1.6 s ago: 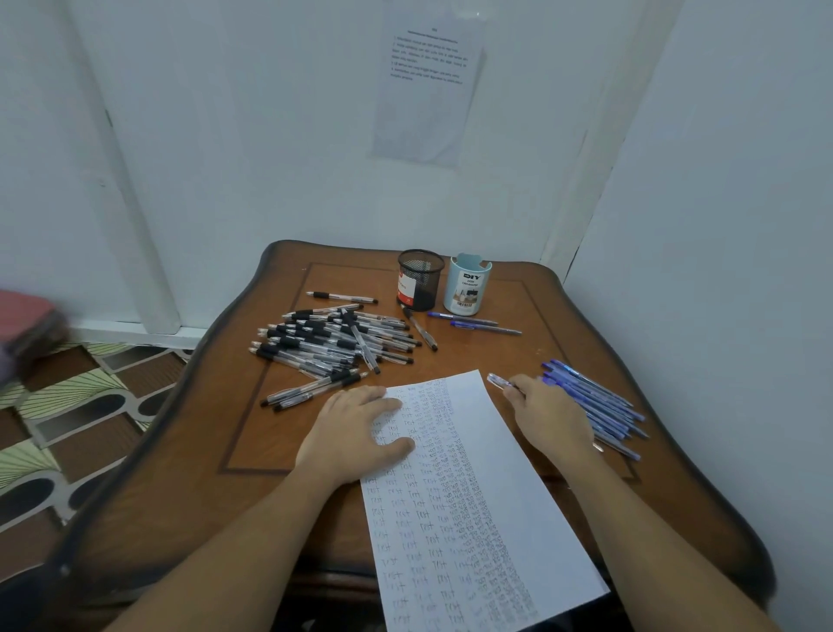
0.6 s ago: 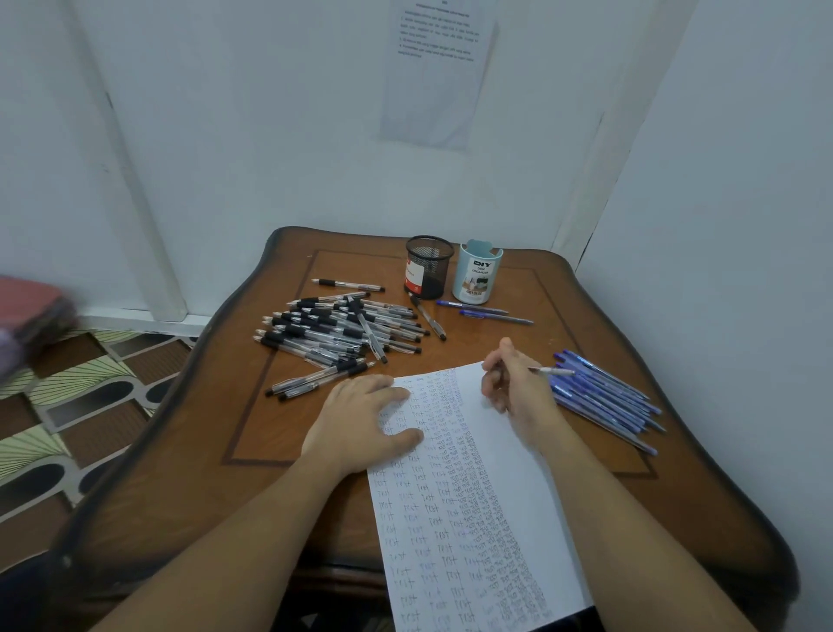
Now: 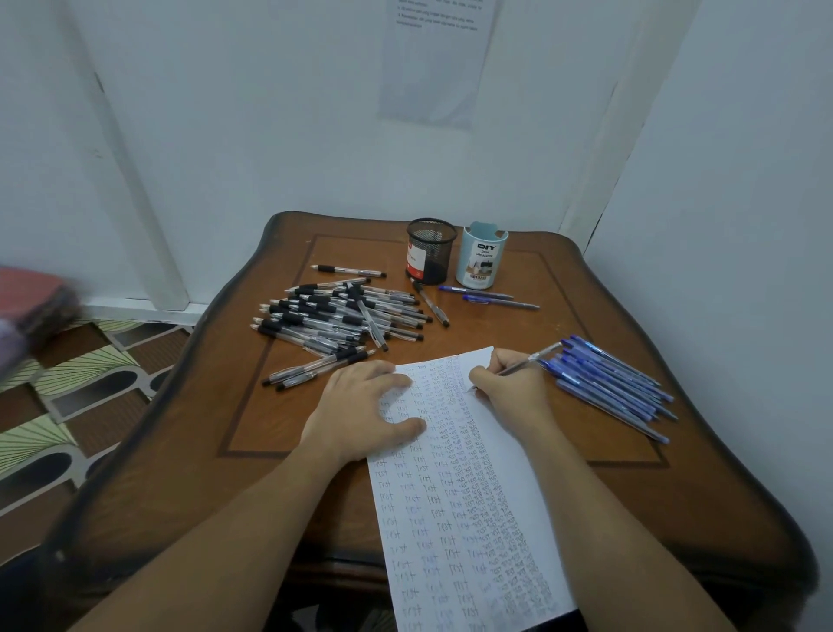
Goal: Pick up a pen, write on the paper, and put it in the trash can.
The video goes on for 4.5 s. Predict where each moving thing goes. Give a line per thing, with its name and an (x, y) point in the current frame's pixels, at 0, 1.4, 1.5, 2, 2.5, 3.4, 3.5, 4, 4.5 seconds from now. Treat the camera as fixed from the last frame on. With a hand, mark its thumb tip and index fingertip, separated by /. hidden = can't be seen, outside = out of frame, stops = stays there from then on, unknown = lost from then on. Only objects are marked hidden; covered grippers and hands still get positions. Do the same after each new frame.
clear pen with white end: (522, 364) (516, 361) (517, 360) (526, 359) (559, 366) (479, 405) (479, 402) (494, 384) (494, 381)
clear pen cap: (527, 375) (527, 375) (527, 375) (527, 375) (527, 375) (415, 395) (418, 395) (411, 375) (409, 371)
left hand: (424, 415)/(412, 373) (424, 415)/(411, 373) (424, 415)/(412, 373) (425, 416)/(412, 374) (425, 415)/(412, 373) (413, 393)/(419, 375) (408, 391)/(415, 380) (398, 375)/(399, 370) (397, 373)/(399, 370)
right hand: (472, 379)/(492, 387) (474, 380)/(495, 386) (475, 380)/(498, 386) (480, 371)/(497, 378) (532, 361)/(528, 350) (425, 404)/(422, 388) (432, 385)/(425, 380) (467, 384)/(472, 385) (468, 379)/(472, 376)

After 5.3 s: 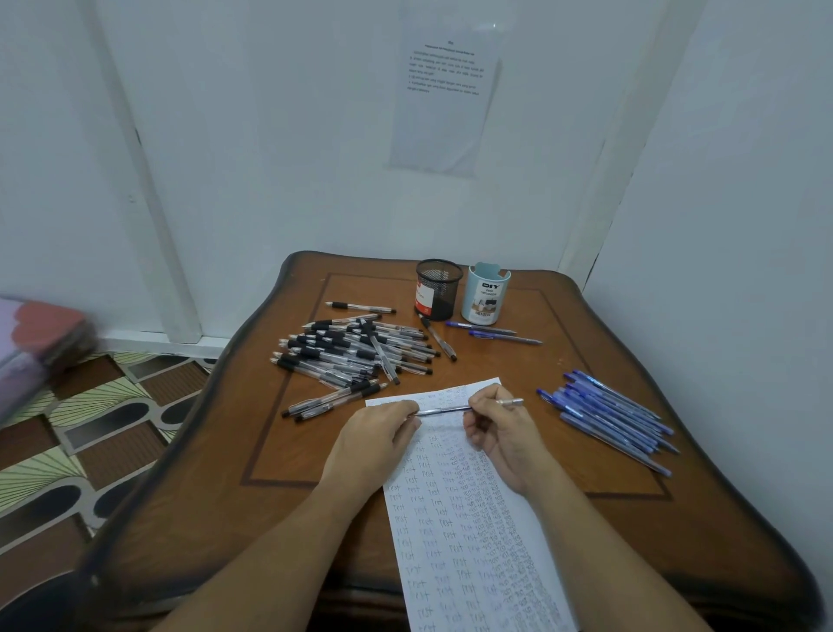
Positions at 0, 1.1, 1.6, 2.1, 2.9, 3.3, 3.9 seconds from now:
blue ballpoint pen: (505, 337) (505, 337) (505, 337) (503, 350) (519, 367) (530, 380) (526, 394)
right hand: (465, 402)/(474, 408) (630, 423)/(616, 410) (554, 364)/(538, 347) (516, 347)/(515, 343) (505, 321)/(533, 368) (535, 347)/(489, 374) (479, 413)/(499, 419)

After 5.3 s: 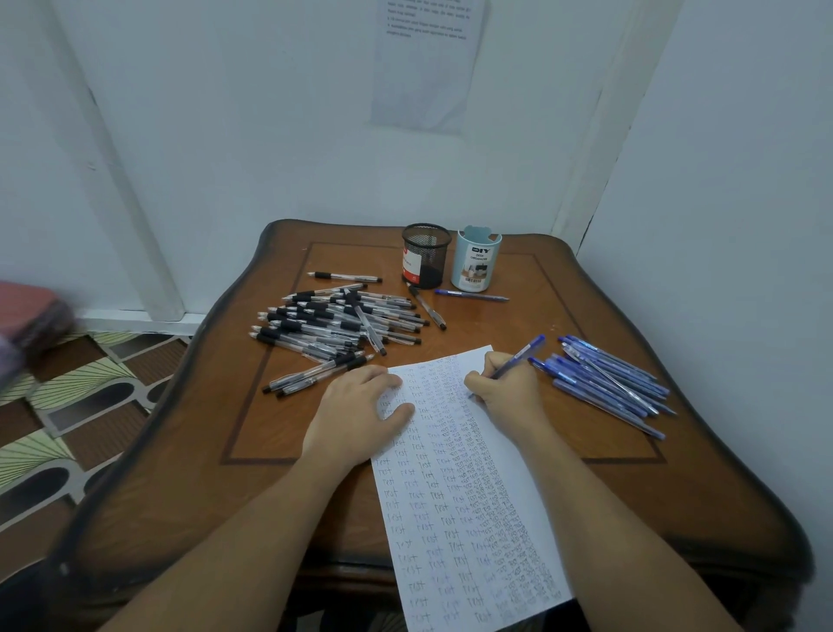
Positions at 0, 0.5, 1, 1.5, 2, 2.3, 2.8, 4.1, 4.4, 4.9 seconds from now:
blue ballpoint pen: (513, 362) (513, 362) (552, 354) (551, 343) (596, 354) hidden hidden hidden hidden hidden
blue ballpoint pen: (472, 295) (472, 295) (472, 295) (472, 295) (472, 295) (472, 295) (465, 293) (540, 334) (529, 361) (517, 370)
right hand: (471, 383)/(492, 387) (475, 382)/(495, 385) (536, 329)/(529, 354) (554, 333)/(535, 346) (611, 364)/(599, 359) (573, 331)/(564, 331) (478, 306)/(475, 290) (548, 285)/(504, 311) (489, 339)/(492, 363) (471, 387)/(488, 393)

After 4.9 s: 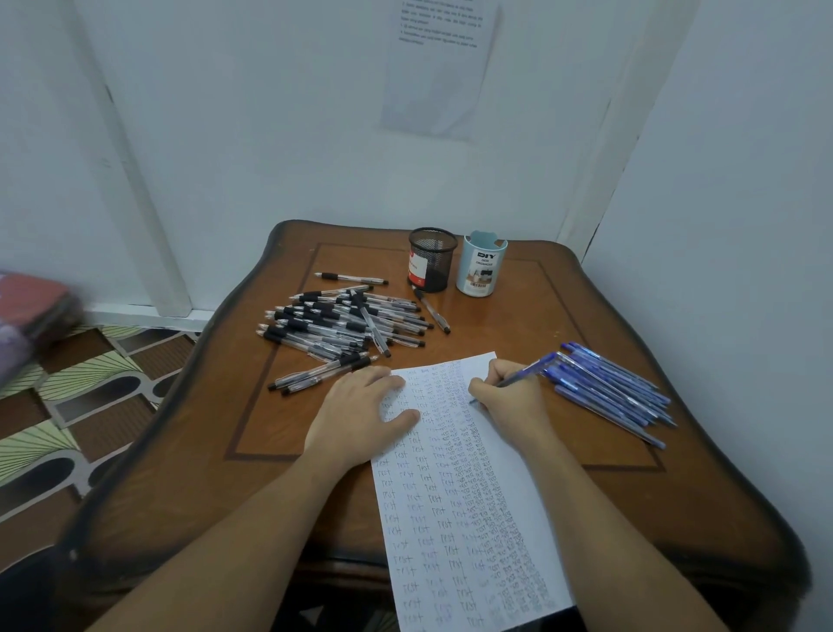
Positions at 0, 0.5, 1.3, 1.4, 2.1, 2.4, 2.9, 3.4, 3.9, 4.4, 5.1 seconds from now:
blue ballpoint pen: (519, 375) (518, 373) (518, 372) (520, 372) (549, 362) (535, 364) (584, 358) hidden hidden hidden hidden
clear pen with black grip: (431, 309) (431, 309) (431, 309) (431, 309) (431, 309) (431, 309) (431, 309) (431, 309) (431, 309) (433, 312) (530, 341)
right hand: (473, 390)/(490, 397) (475, 393)/(497, 396) (477, 392)/(498, 396) (479, 392)/(499, 395) (531, 336)/(520, 362) (531, 337)/(516, 352) (578, 356)/(577, 358) (538, 344)/(534, 335) (442, 329)/(448, 327) (440, 324)/(453, 316) (557, 288)/(545, 275)

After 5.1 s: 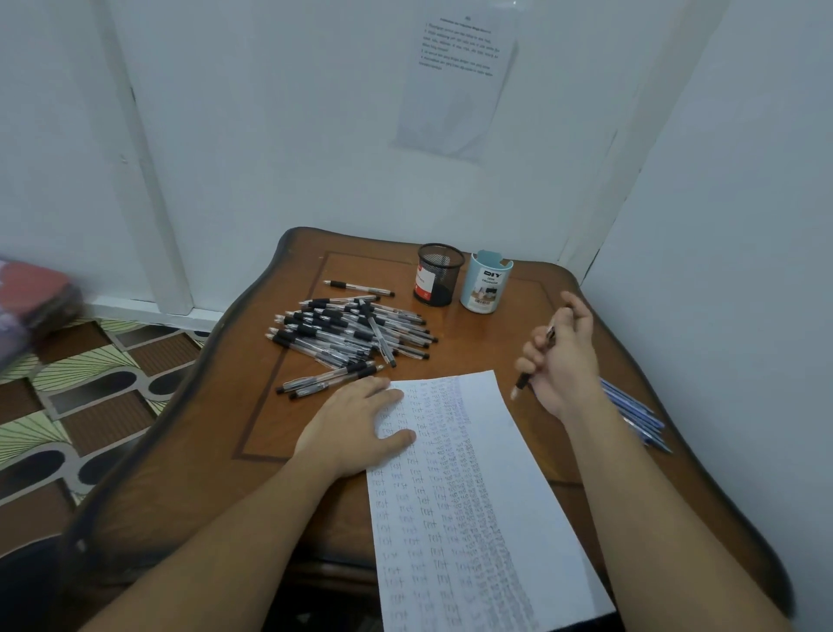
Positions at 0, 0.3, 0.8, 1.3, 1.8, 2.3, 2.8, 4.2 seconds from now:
clear pen with black grip: (535, 360) (539, 385) (518, 392) (522, 402) (514, 398) (516, 398) (517, 398) (514, 368)
right hand: (562, 310)/(552, 298) (533, 329)/(524, 325) (489, 372)/(496, 392) (465, 404)/(485, 411) (470, 412)/(493, 419) (473, 414)/(495, 420) (474, 411)/(498, 418) (508, 346)/(493, 353)

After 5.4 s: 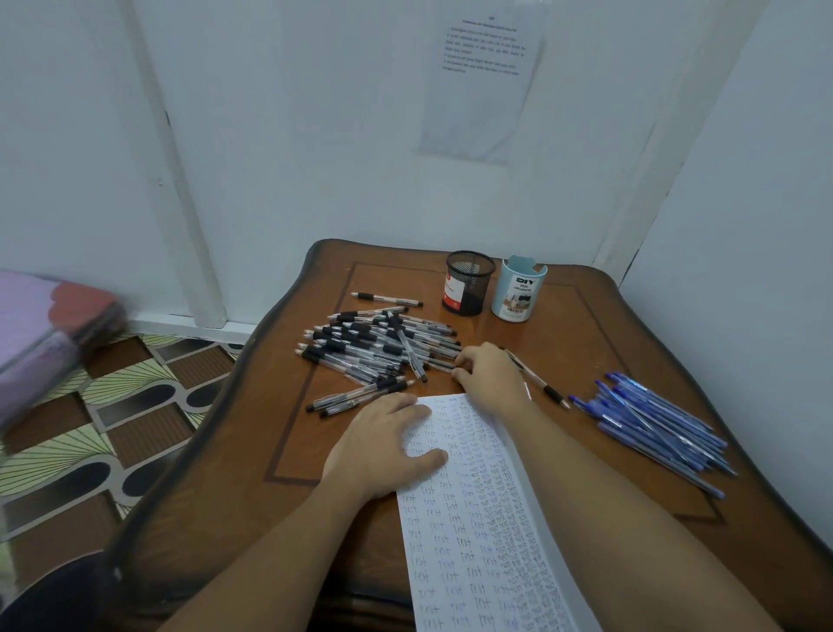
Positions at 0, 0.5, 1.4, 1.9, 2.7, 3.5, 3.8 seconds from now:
clear pen with black grip: (441, 367) (510, 358) (556, 389) (565, 422) stops
right hand: (454, 367)/(453, 363) (536, 319)/(534, 316) (568, 362)/(526, 380) (504, 416)/(529, 429) (510, 428)/(538, 437) stops

